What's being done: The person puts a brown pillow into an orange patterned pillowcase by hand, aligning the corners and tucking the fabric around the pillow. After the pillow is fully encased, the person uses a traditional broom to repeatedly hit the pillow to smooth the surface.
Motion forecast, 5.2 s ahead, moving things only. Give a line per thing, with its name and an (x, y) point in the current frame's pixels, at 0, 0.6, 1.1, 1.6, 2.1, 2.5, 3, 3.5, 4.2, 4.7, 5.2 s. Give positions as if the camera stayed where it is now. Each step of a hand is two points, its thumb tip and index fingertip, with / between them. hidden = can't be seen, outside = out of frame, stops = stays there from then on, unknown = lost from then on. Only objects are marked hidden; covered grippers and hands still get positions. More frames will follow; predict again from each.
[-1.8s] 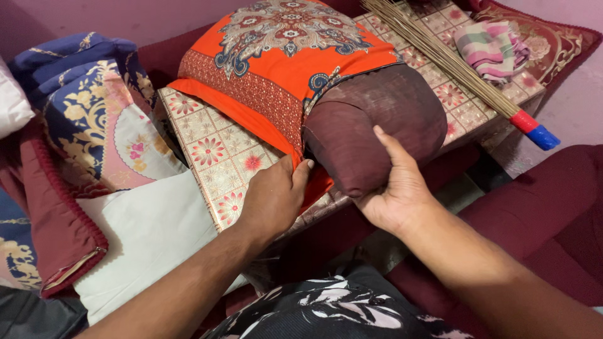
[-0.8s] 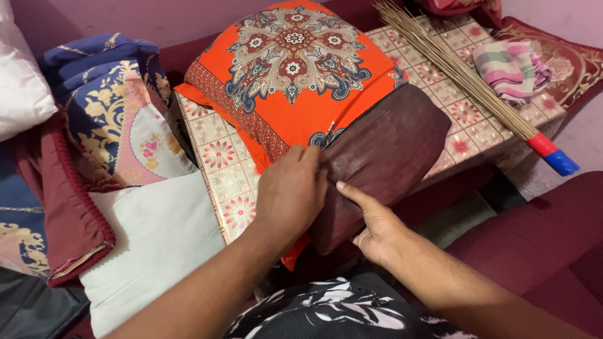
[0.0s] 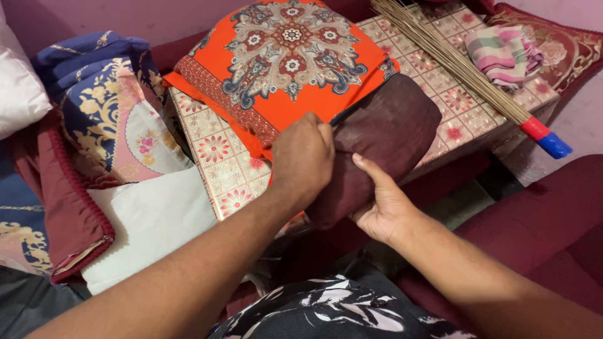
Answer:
brown pillow: (379, 137) (386, 113) (357, 121) (350, 108) (368, 122) (372, 134) (375, 130) (363, 143) (382, 111) (360, 144) (379, 127)
orange patterned pillowcase: (283, 66) (278, 66) (270, 65) (262, 59) (265, 82) (278, 86) (286, 74) (295, 63) (303, 37) (326, 53) (300, 55)
left hand: (321, 122)/(315, 136) (340, 124)/(327, 113) (298, 161)/(270, 157) (298, 170)/(290, 184) (303, 207)/(294, 225) (304, 205)/(275, 215) (347, 120)/(344, 97) (373, 78)/(369, 77) (395, 38)/(398, 38) (427, 52)/(427, 50) (402, 41)/(392, 38)
right hand: (356, 158)/(344, 159) (358, 115)/(344, 120) (369, 107)/(357, 120) (347, 110)/(336, 110) (318, 140)/(301, 142) (340, 151)/(339, 156) (407, 112)/(397, 129) (418, 96)/(401, 108) (421, 71)/(412, 89) (394, 90)/(389, 91) (416, 78)/(400, 72)

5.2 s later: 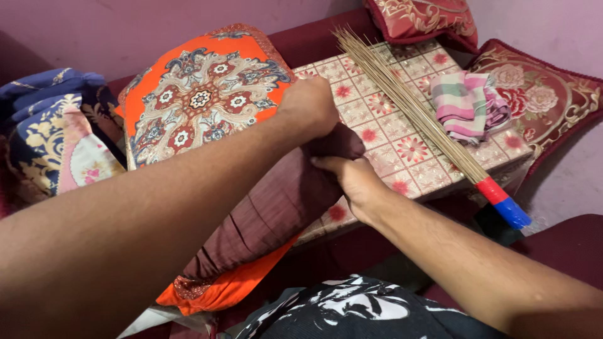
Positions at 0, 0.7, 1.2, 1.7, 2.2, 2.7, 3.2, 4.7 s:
brown pillow: (273, 207) (301, 228) (306, 214) (312, 198) (293, 217) (282, 225) (253, 225) (273, 215)
orange patterned pillowcase: (203, 122) (229, 137) (227, 138) (236, 136) (228, 149) (222, 153) (213, 157) (194, 168)
left hand: (322, 108)/(315, 103) (349, 153)/(353, 144) (347, 151)/(352, 146) (295, 208)/(281, 181) (212, 243)/(202, 224) (192, 246)/(171, 248) (175, 230)/(168, 238) (165, 276)/(155, 278)
right hand: (315, 159)/(311, 145) (336, 145)/(317, 141) (331, 136)/(312, 139) (336, 165)/(313, 176) (268, 226)/(282, 233) (250, 238)/(274, 260) (218, 234)/(228, 231) (224, 229)/(219, 229)

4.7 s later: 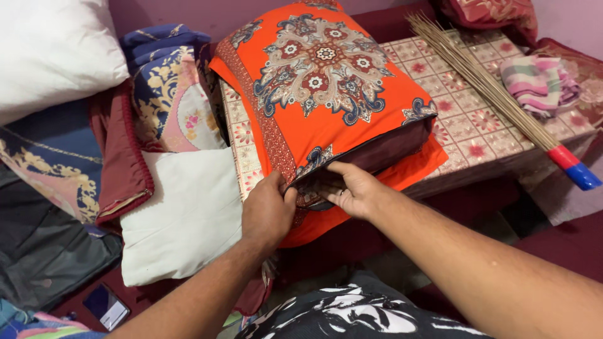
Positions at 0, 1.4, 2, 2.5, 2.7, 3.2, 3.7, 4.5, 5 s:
brown pillow: (377, 153) (366, 155) (367, 144) (367, 144) (365, 151) (360, 152) (356, 148) (398, 133) (398, 133)
orange patterned pillowcase: (320, 99) (332, 81) (337, 69) (333, 69) (336, 71) (341, 76) (350, 77) (337, 88) (338, 87)
left hand: (292, 190)/(280, 192) (433, 152)/(429, 112) (444, 140)/(424, 111) (436, 135)/(428, 131) (425, 150)/(416, 142) (335, 187)/(327, 183) (318, 169)/(313, 163) (312, 176)/(304, 172) (316, 185)/(302, 173)
right hand: (328, 163)/(320, 165) (445, 152)/(447, 134) (461, 125)/(452, 118) (464, 121)/(451, 114) (461, 119)/(450, 113) (442, 113)/(434, 107) (385, 159)/(379, 136) (329, 168)/(334, 155) (328, 162)/(343, 149)

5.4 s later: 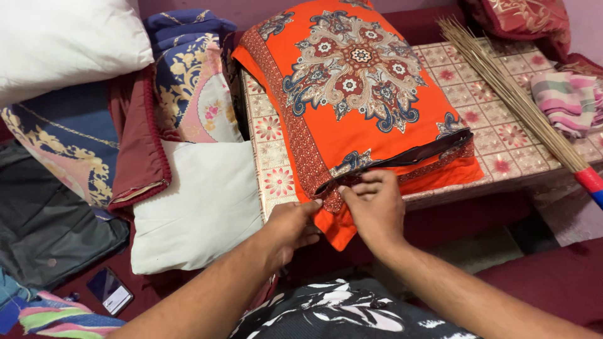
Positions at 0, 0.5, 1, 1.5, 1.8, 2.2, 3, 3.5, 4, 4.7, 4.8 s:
brown pillow: (415, 157) (400, 162) (402, 167) (400, 165) (401, 167) (406, 166) (404, 170) (404, 169) (420, 164) (449, 143) (451, 140)
left hand: (320, 202)/(313, 213) (302, 215)/(300, 217) (306, 219)/(306, 224) (306, 222)/(311, 226) (306, 222)/(311, 225) (307, 221)/(313, 228) (311, 211)/(317, 218) (317, 216)/(319, 219) (310, 217)/(310, 225) (303, 221)/(302, 226) (301, 222)/(300, 226)
right hand: (343, 186)/(366, 178) (306, 205)/(311, 199) (310, 210)/(314, 206) (322, 206)/(328, 211) (321, 210)/(330, 217) (324, 207)/(333, 211) (324, 213)/(330, 214) (327, 215)/(331, 217) (358, 189)/(358, 192) (408, 160)/(415, 165) (419, 156)/(425, 161)

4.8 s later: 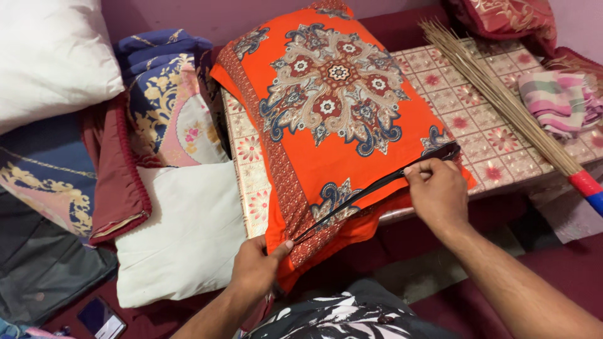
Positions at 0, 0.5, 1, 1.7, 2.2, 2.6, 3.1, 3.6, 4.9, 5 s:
orange patterned pillowcase: (334, 121) (327, 126) (320, 126) (310, 115) (307, 115) (310, 114) (314, 114) (311, 121) (349, 127) (352, 124)
left hand: (289, 245)/(289, 248) (286, 244)/(279, 252) (286, 243)/(273, 244) (460, 161)/(457, 139) (451, 147)/(447, 142) (457, 155)/(448, 144) (452, 159)/(447, 153) (379, 139)/(363, 113) (341, 88)/(346, 114) (309, 63)/(295, 82)
right hand: (408, 170)/(416, 174) (468, 147)/(472, 150) (463, 148)/(460, 158) (463, 145)/(462, 153) (459, 146)/(458, 150) (456, 145)/(456, 150) (449, 147)/(456, 156) (455, 140)/(451, 146) (483, 137)/(474, 155) (481, 132)/(464, 145)

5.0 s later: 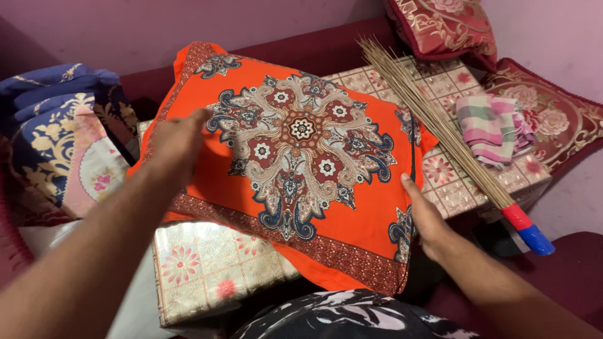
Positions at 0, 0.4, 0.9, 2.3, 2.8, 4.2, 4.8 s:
orange patterned pillowcase: (292, 155) (294, 149) (311, 146) (284, 155) stops
straw broom with red and blue handle: (454, 147) (454, 147) (454, 147) (461, 138) (439, 137) (383, 295) outside
left hand: (214, 115)/(205, 133) (194, 148)/(164, 166) (229, 200)/(206, 222) (281, 205)/(234, 175) (359, 265)/(352, 235) (422, 264)/(403, 255) (291, 209)/(271, 181)
right hand: (405, 178)/(396, 184) (407, 159)/(396, 172) (408, 109)/(388, 120) (501, 184)/(494, 184) (503, 175)/(491, 171) (411, 294)/(384, 235) outside

